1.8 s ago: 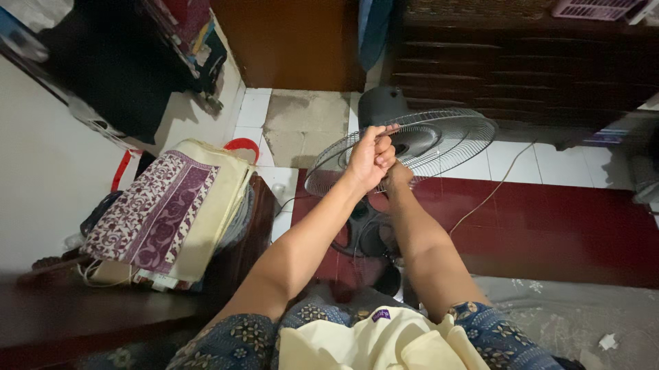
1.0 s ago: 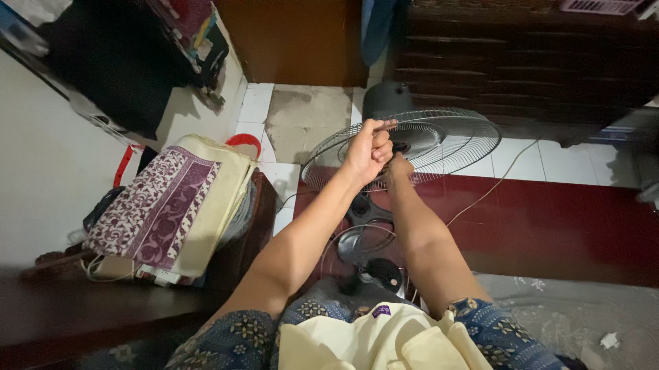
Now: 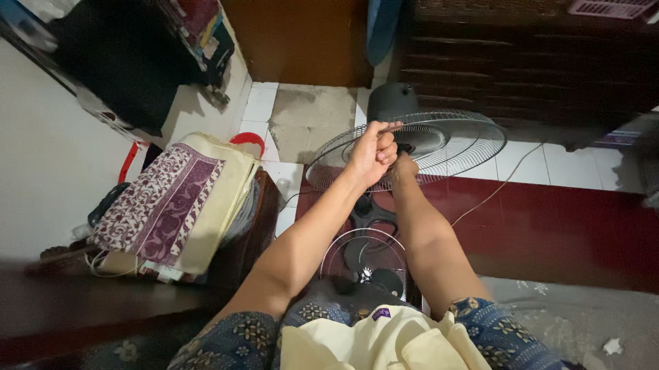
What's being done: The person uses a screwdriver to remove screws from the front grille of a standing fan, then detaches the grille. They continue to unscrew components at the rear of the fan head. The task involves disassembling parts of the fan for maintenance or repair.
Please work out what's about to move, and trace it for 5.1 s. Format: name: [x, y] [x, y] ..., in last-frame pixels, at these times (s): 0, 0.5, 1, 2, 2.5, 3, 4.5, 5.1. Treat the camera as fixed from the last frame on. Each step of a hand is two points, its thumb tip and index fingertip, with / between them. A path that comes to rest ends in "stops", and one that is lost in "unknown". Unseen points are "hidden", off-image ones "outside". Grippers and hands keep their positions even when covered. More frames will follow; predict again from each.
round wire fan grille: [408, 150] [409, 149] [406, 148] [409, 145] [407, 143] [407, 142] [394, 129] [394, 140]
left hand: [385, 123]/[397, 127] [386, 120]/[398, 125] [385, 120]/[397, 125] [387, 116]/[399, 121] [385, 112]/[394, 117] [385, 110]/[396, 116] [377, 79]/[386, 88] [353, 103]/[366, 108]
right hand: [400, 148]/[396, 154] [400, 149]/[393, 147] [401, 147]/[390, 144] [394, 147]/[392, 151] [401, 150]/[397, 152] [405, 151]/[398, 157] [405, 168]/[406, 168] [391, 163]/[393, 163]

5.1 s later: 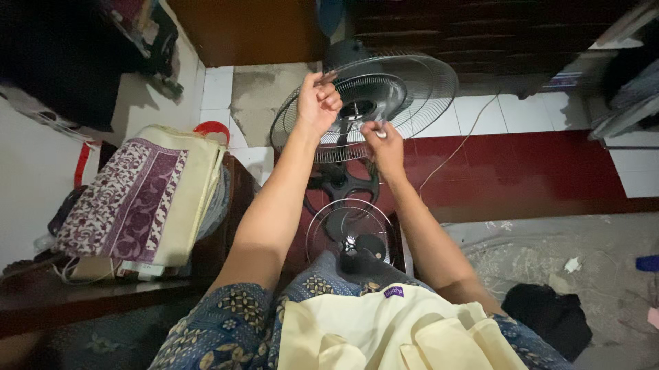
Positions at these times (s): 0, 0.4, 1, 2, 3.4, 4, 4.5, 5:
screwdriver with stars-and-stripes handle: [381, 123] [327, 80] [382, 104] [375, 140] stops
left hand: [319, 72]/[332, 76] [314, 71]/[330, 71] [314, 72]/[326, 75] [331, 45]/[342, 51] [333, 40]/[348, 45] stops
right hand: [364, 130]/[366, 130] [328, 96]/[327, 86] [365, 114]/[368, 119] [374, 139]/[374, 141] stops

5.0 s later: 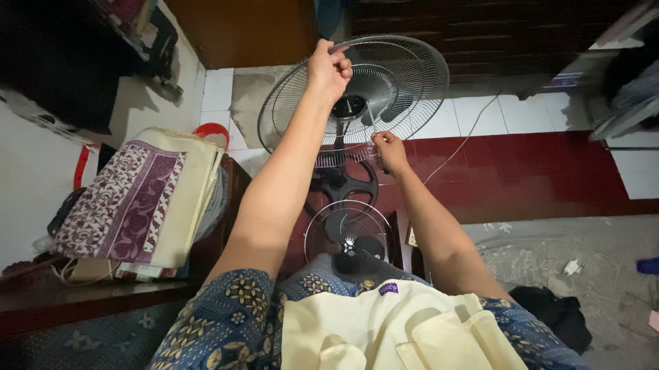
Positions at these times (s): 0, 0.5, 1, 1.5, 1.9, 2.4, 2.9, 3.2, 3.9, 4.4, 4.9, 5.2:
right hand: [374, 137]/[372, 139] [373, 137]/[372, 140] [372, 135]/[372, 139] [373, 136]/[371, 138] [381, 124]/[369, 134] [379, 123]/[374, 138] [379, 123]/[374, 134] [382, 124]/[377, 139] [378, 123]/[385, 136] [380, 118]/[378, 136] [379, 116]/[375, 129] [371, 127]/[380, 131]

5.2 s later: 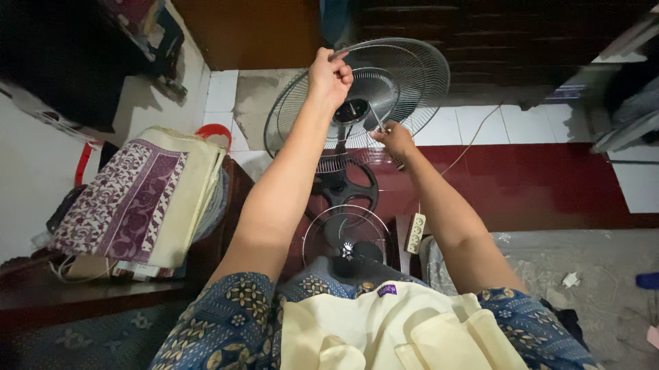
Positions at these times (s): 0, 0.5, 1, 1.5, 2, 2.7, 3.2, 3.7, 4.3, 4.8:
screwdriver with stars-and-stripes handle: [386, 138] [386, 142] [380, 142] [381, 138] [382, 140] [374, 149] [380, 144] stops
right hand: [371, 131]/[380, 134] [376, 123]/[373, 128] [375, 124]/[369, 132] [382, 122]/[367, 127] [376, 122]/[372, 127] [371, 143]/[367, 147] [379, 144]/[376, 142] stops

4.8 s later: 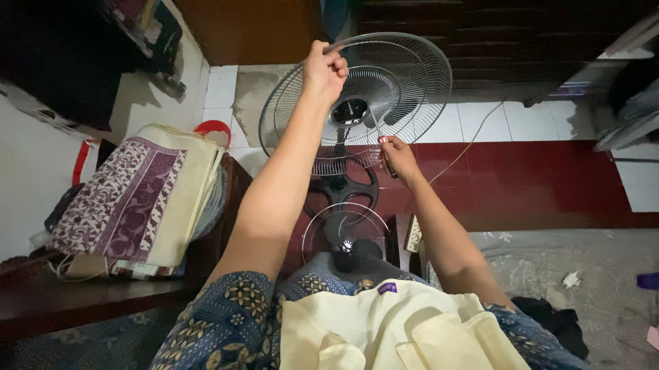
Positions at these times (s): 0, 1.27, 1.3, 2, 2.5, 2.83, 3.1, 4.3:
round wire fan grille: [355, 103] [356, 103] [356, 103] [353, 108] [359, 110] [361, 112] [362, 114] [369, 114]
screwdriver with stars-and-stripes handle: [382, 143] [381, 144] [381, 144] [380, 146] [386, 149] [386, 152] [385, 156] [381, 162]
left hand: [325, 42]/[337, 48] [326, 42]/[338, 48] [326, 42]/[338, 48] [335, 50]/[346, 57] [342, 59]/[348, 68] [344, 64]/[352, 72] [345, 70]/[357, 76] [351, 75]/[363, 81]
right hand: [383, 144]/[379, 142] [383, 136]/[377, 143] [384, 136]/[377, 142] [380, 139]/[374, 148] [383, 142]/[379, 142] [379, 132]/[377, 130] [377, 125]/[372, 123] [381, 113]/[376, 116]

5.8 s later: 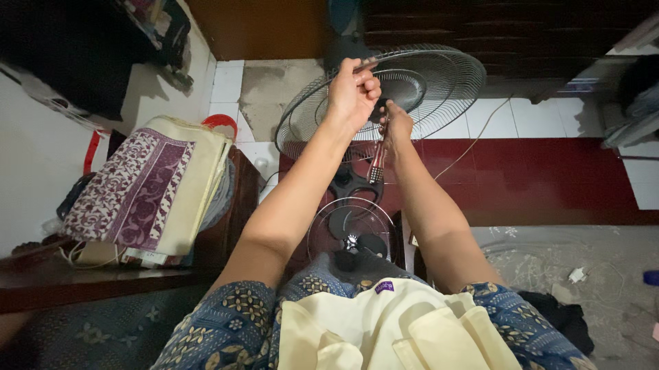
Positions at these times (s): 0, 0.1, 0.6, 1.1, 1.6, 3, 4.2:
round wire fan grille: [380, 102] [382, 101] [380, 102] [378, 102] [383, 105] [389, 103] [394, 101]
screwdriver with stars-and-stripes handle: [380, 152] [379, 152] [379, 153] [378, 156] [369, 152] [371, 147] [371, 139]
left hand: [357, 58]/[363, 68] [357, 59]/[366, 67] [357, 57]/[366, 64] [354, 57]/[363, 64] [360, 69]/[372, 75] [363, 66]/[375, 70] [363, 65]/[376, 70]

